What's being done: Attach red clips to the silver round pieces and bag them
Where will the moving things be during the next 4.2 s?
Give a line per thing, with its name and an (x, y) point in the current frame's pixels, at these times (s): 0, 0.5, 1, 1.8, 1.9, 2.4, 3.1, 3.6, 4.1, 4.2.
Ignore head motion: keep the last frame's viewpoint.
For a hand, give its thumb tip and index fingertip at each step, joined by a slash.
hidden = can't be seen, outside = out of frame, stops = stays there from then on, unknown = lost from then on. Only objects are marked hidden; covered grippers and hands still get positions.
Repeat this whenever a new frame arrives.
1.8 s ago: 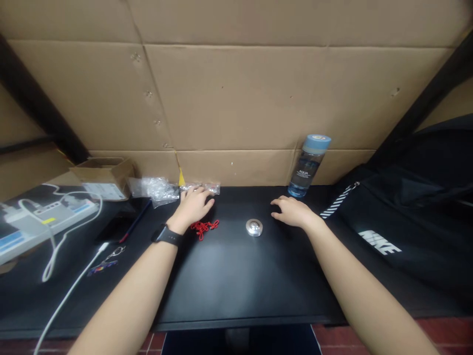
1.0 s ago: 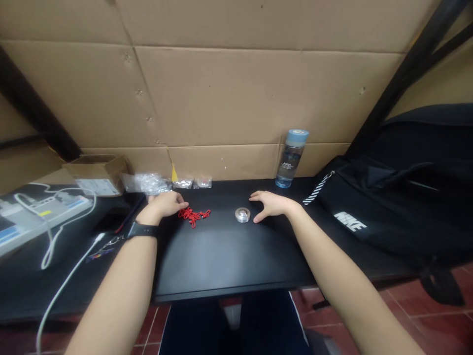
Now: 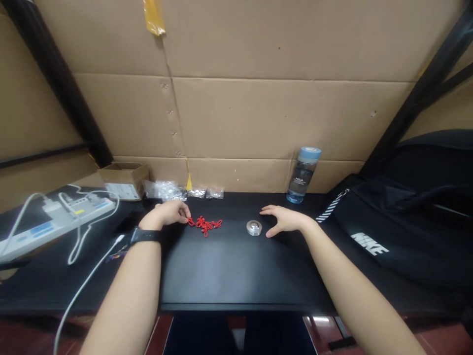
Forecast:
red clip: (191, 222) (209, 207) (233, 217) (243, 210) (245, 212) (241, 210) (241, 212) (244, 212) hidden hidden
silver round piece: (253, 227) (253, 227) (253, 226) (248, 210) (248, 210) (247, 211) (242, 213) (242, 213) stops
left hand: (190, 224)/(187, 219) (206, 208)/(205, 207) (233, 218)/(231, 217) (243, 213)/(243, 210) (244, 212)/(244, 212) (244, 211)/(244, 213) (239, 213)/(240, 216) (239, 211)/(241, 215) (246, 211)/(244, 204) (245, 212)/(242, 202)
right hand: (267, 239)/(259, 214) (256, 236)/(250, 218) (255, 236)/(250, 224) (249, 222)/(245, 204) (248, 222)/(245, 204) (246, 221)/(245, 203) (245, 223)/(239, 208) (246, 221)/(238, 207) (246, 221)/(242, 200) (247, 218)/(243, 201)

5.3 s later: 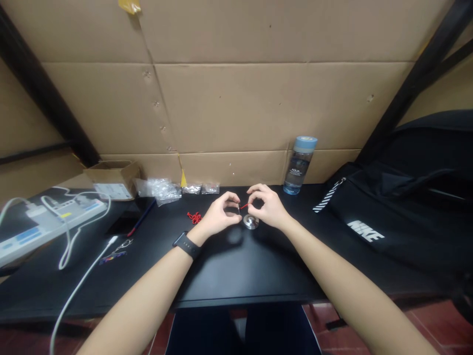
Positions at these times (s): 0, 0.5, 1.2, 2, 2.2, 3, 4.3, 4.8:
red clip: (244, 206) (251, 204) (253, 202) (253, 204) (252, 205) (258, 209) (260, 208) hidden
silver round piece: (239, 209) (246, 207) (248, 207) (249, 209) (248, 210) (254, 214) (258, 211) (267, 212)
small clear plastic bag: hidden hidden (165, 192) (164, 183) (162, 180) (237, 230) (235, 214) (230, 198)
crumpled clear plastic bag: (166, 191) (166, 191) (169, 186) (174, 180) (199, 191) stops
left hand: (242, 217)/(239, 203) (207, 201)/(203, 194) (176, 190)/(177, 190) (162, 178)/(160, 179) (152, 180)/(150, 182) (236, 219)/(242, 218) (232, 237)/(236, 222) (214, 209)/(216, 206)
right hand: (251, 206)/(251, 207) (255, 202)/(256, 202) (256, 202)/(257, 202) (255, 205)/(256, 204) (255, 205)/(255, 205) (262, 209)/(262, 209) (265, 205)/(265, 206) (267, 209)/(263, 206)

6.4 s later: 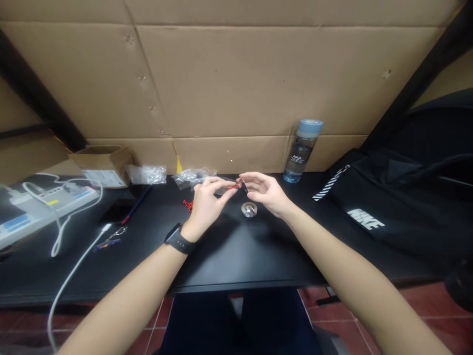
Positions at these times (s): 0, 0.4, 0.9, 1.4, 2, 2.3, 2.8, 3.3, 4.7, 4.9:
red clip: (235, 186) (240, 190) (238, 192) (232, 193) (240, 192) (238, 192) (240, 197) (243, 202) hidden hidden
silver round piece: (244, 187) (242, 189) (241, 190) (239, 191) (238, 193) (236, 190) (238, 194) (236, 201) (229, 215) (228, 215)
left hand: (235, 190)/(236, 186) (238, 191)/(239, 191) (238, 191)/(238, 193) (236, 193)/(237, 196) (241, 192)/(240, 184) (241, 198)/(239, 184) (243, 204)/(239, 187) (244, 206)/(246, 196) (230, 211)/(227, 214) (229, 211)/(225, 213)
right hand: (246, 198)/(242, 177) (244, 200)/(242, 179) (242, 202)/(240, 182) (238, 200)/(235, 185) (241, 203)/(237, 183) (244, 196)/(242, 192) (245, 195)/(245, 197) (246, 200)/(247, 200) (250, 217)/(242, 209) (249, 215)/(241, 207)

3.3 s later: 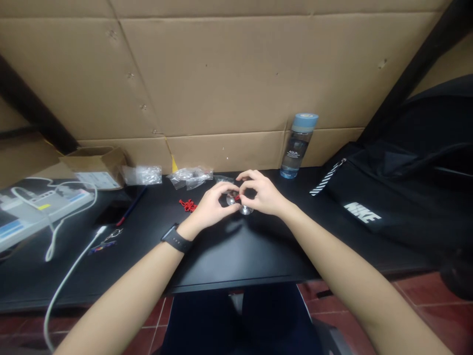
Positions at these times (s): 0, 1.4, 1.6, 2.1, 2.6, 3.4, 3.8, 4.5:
red clip: (238, 199) hidden hidden (221, 204) (231, 195) stops
silver round piece: (231, 199) (225, 213) (225, 213) (227, 206) (234, 194) (234, 195) (234, 192) (234, 189)
silver round piece: (245, 209) (243, 205) (242, 203) (238, 194) (236, 193) (235, 194) (235, 192) (235, 189)
left hand: (239, 204)/(241, 194) (227, 209)/(223, 212) (225, 209)/(222, 211) (225, 201)/(221, 206) (231, 193)/(230, 197) (232, 192)/(230, 195) stops
right hand: (241, 197)/(242, 198) (246, 215)/(238, 206) (245, 213)/(237, 204) (242, 204)/(234, 192) (235, 205)/(230, 188) (234, 204)/(232, 187) stops

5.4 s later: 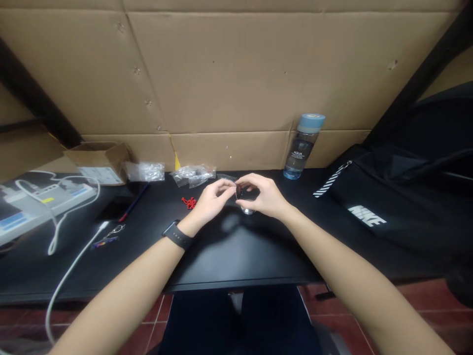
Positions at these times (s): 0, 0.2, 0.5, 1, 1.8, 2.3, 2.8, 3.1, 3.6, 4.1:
red clip: hidden hidden hidden hidden (227, 186) (229, 188) (232, 193) (236, 202) (237, 199) (236, 196)
silver round piece: (236, 192) (237, 190) (237, 189) (238, 189) (233, 183) (236, 185) (239, 190) (245, 201) (243, 199) (242, 195)
left hand: (237, 189)/(237, 188) (240, 193)/(239, 186) (240, 194)/(240, 185) (241, 196)/(239, 185) (237, 190)/(235, 178) (240, 192)/(237, 179) (242, 198)/(240, 185) (247, 211)/(248, 197) (246, 209)/(248, 193) (244, 205)/(245, 189)
right hand: (239, 201)/(235, 187) (241, 199)/(236, 186) (241, 199)/(236, 186) (242, 201)/(234, 184) (267, 199)/(255, 196) (267, 198)/(260, 199) (266, 199)/(260, 196) (266, 199)/(260, 197) (250, 212)/(247, 204) (250, 215)/(247, 208)

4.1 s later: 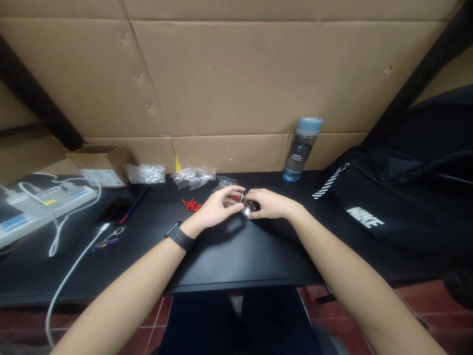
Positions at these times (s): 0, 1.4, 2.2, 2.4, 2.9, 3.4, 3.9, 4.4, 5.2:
silver round piece: (248, 208) (248, 208) (248, 208) (248, 208) (248, 208) (248, 208) (248, 208) (245, 208) (240, 192)
left hand: (244, 206)/(244, 191) (244, 210)/(246, 195) (243, 211)/(246, 196) (244, 211)/(246, 196) (243, 211)/(246, 197) (243, 211)/(247, 196) (241, 213)/(247, 198) (242, 212)/(246, 197) (240, 193)/(241, 190)
right hand: (250, 217)/(247, 209) (245, 210)/(244, 208) (247, 210)/(247, 209) (250, 215)/(249, 211) (248, 214)/(249, 209) (249, 213)/(250, 210) (247, 213)/(247, 210) (245, 207)/(243, 207) (239, 206)/(233, 187)

